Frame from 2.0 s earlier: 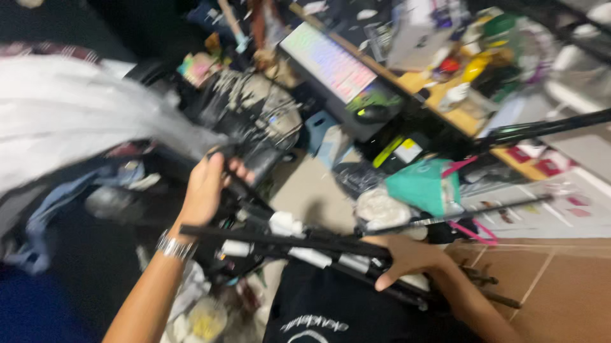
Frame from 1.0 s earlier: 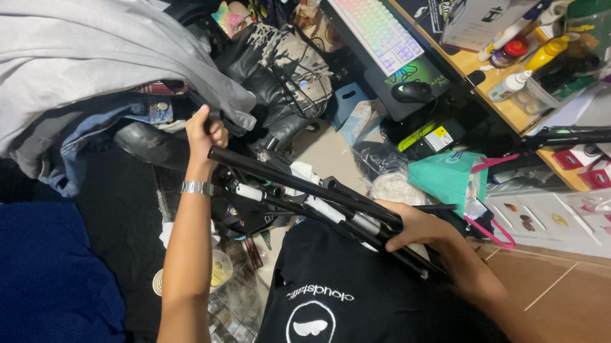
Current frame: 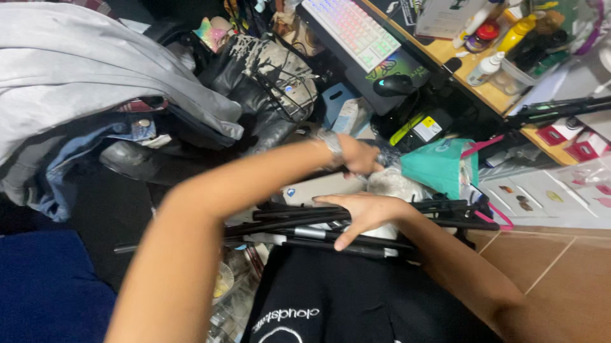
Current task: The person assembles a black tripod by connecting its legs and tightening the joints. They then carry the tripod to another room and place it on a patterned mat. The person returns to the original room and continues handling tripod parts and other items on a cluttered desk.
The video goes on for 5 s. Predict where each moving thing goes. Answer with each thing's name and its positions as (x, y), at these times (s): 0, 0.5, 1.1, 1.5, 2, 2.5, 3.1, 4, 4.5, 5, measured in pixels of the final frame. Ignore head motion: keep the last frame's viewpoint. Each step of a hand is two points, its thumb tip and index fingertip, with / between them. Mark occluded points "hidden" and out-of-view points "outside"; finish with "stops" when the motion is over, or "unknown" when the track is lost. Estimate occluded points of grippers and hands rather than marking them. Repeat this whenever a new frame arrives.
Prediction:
bundle of black tripod poles with white tape: (320, 229) (324, 236) (315, 220) (292, 201) (296, 193) (309, 195) (326, 193) (309, 203) (316, 171) (297, 147)
thin black tripod rod: hidden hidden hidden hidden (265, 250) (213, 204) (424, 195) (423, 188) hidden hidden
left hand: (384, 174)/(375, 152) (397, 206)/(391, 184) (402, 197)/(406, 176) (51, 144)/(66, 136) (249, 178)/(253, 185) (178, 143)/(188, 159) (290, 174)/(302, 174) (265, 220)/(279, 206) (321, 186)/(314, 172) (313, 148)/(278, 162)
right hand: (341, 249)/(317, 199) (345, 248)/(326, 210) (348, 240)/(330, 206) (364, 228)/(345, 198) (364, 225)/(348, 188) (372, 227)/(352, 197) (359, 231)/(346, 190) (344, 217)/(334, 199) (350, 184)/(344, 187) (332, 164)/(329, 181)

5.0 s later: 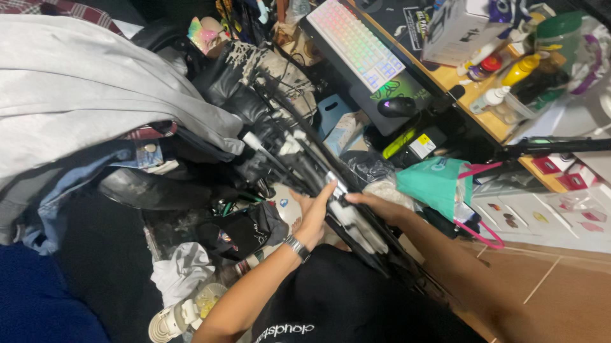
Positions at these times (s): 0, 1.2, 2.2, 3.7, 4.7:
bundle of black tripod poles with white tape: (329, 191) (249, 87) (229, 104) (228, 96) (228, 96)
left hand: (333, 181)/(290, 189) (235, 65)/(234, 84) (223, 93)/(202, 102) (264, 120)/(259, 109) (266, 110)/(266, 108)
right hand: (349, 196)/(342, 210) (249, 72)/(247, 78) (235, 102)/(248, 96) (347, 153)/(344, 163) (328, 110)/(325, 111)

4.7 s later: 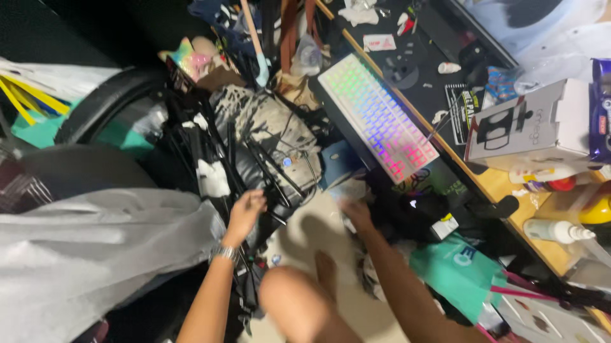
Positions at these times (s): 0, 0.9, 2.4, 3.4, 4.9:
bundle of black tripod poles with white tape: (214, 176) (213, 178) outside outside outside
left hand: (261, 200)/(261, 194) (203, 168)/(194, 175) outside unknown
right hand: (337, 200)/(334, 200) (215, 164)/(217, 176) outside outside outside

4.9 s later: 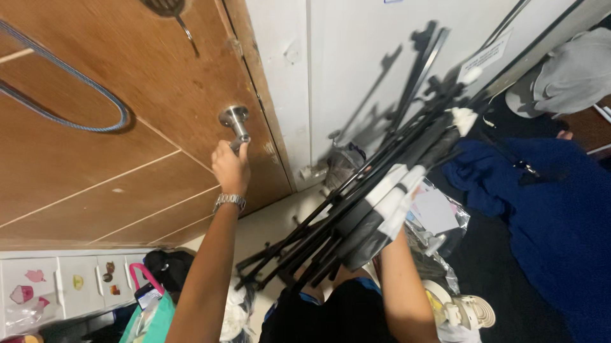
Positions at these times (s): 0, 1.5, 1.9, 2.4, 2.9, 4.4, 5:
bundle of black tripod poles with white tape: (387, 195) (449, 124) (447, 137) (368, 175) (186, 149) outside outside
brown wooden door with metal handle: (124, 133) (103, 219) (89, 332) stops
left hand: (246, 144)/(230, 147) (268, 271)/(248, 271) (420, 192)/(384, 152) (362, 223)/(314, 168) (211, 170)/(171, 155) outside outside
right hand: (410, 181)/(391, 163) (484, 127)/(469, 103) (458, 129)/(428, 105) (341, 202)/(322, 184) (203, 175)/(196, 157) outside outside

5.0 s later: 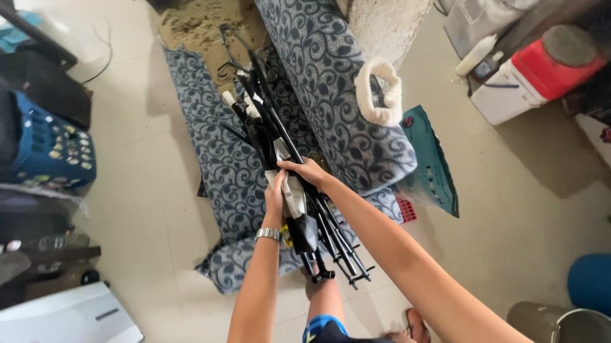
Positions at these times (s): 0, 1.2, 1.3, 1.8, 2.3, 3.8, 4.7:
bundle of black tripod poles with white tape: (288, 176) (311, 151) (311, 151) hidden hidden hidden hidden
left hand: (281, 173)/(288, 172) (419, 195)/(418, 165) (474, 243)/(485, 210) outside outside unknown
right hand: (281, 162)/(286, 162) (464, 228)/(450, 219) (506, 273)/(490, 260) outside outside outside outside

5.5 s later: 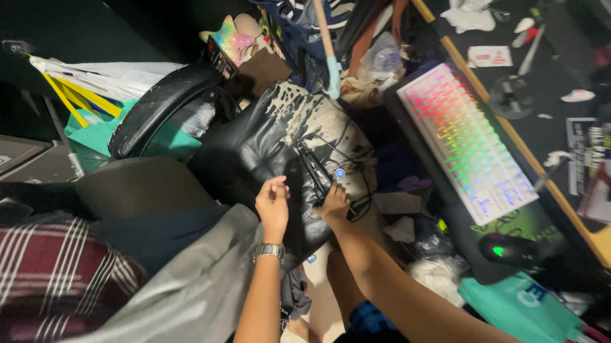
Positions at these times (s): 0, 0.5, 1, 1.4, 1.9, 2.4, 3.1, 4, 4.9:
small black folded tripod arm: (317, 173) (334, 171) (369, 191) (463, 165) outside (521, 287) (547, 285) outside (490, 305)
left hand: (281, 184)/(284, 178) (279, 183)/(280, 177) (341, 185)/(292, 146) (429, 246)/(422, 226) (424, 302)/(416, 291) (495, 309)/(462, 287) outside/(499, 318) outside (511, 318)/(469, 298)
right hand: (316, 208)/(337, 183) (342, 204)/(355, 193) (386, 219)/(379, 221) (486, 244)/(488, 214) outside/(537, 335) (559, 331)/(579, 282) (550, 315)/(580, 278) outside (512, 306)/(522, 277)

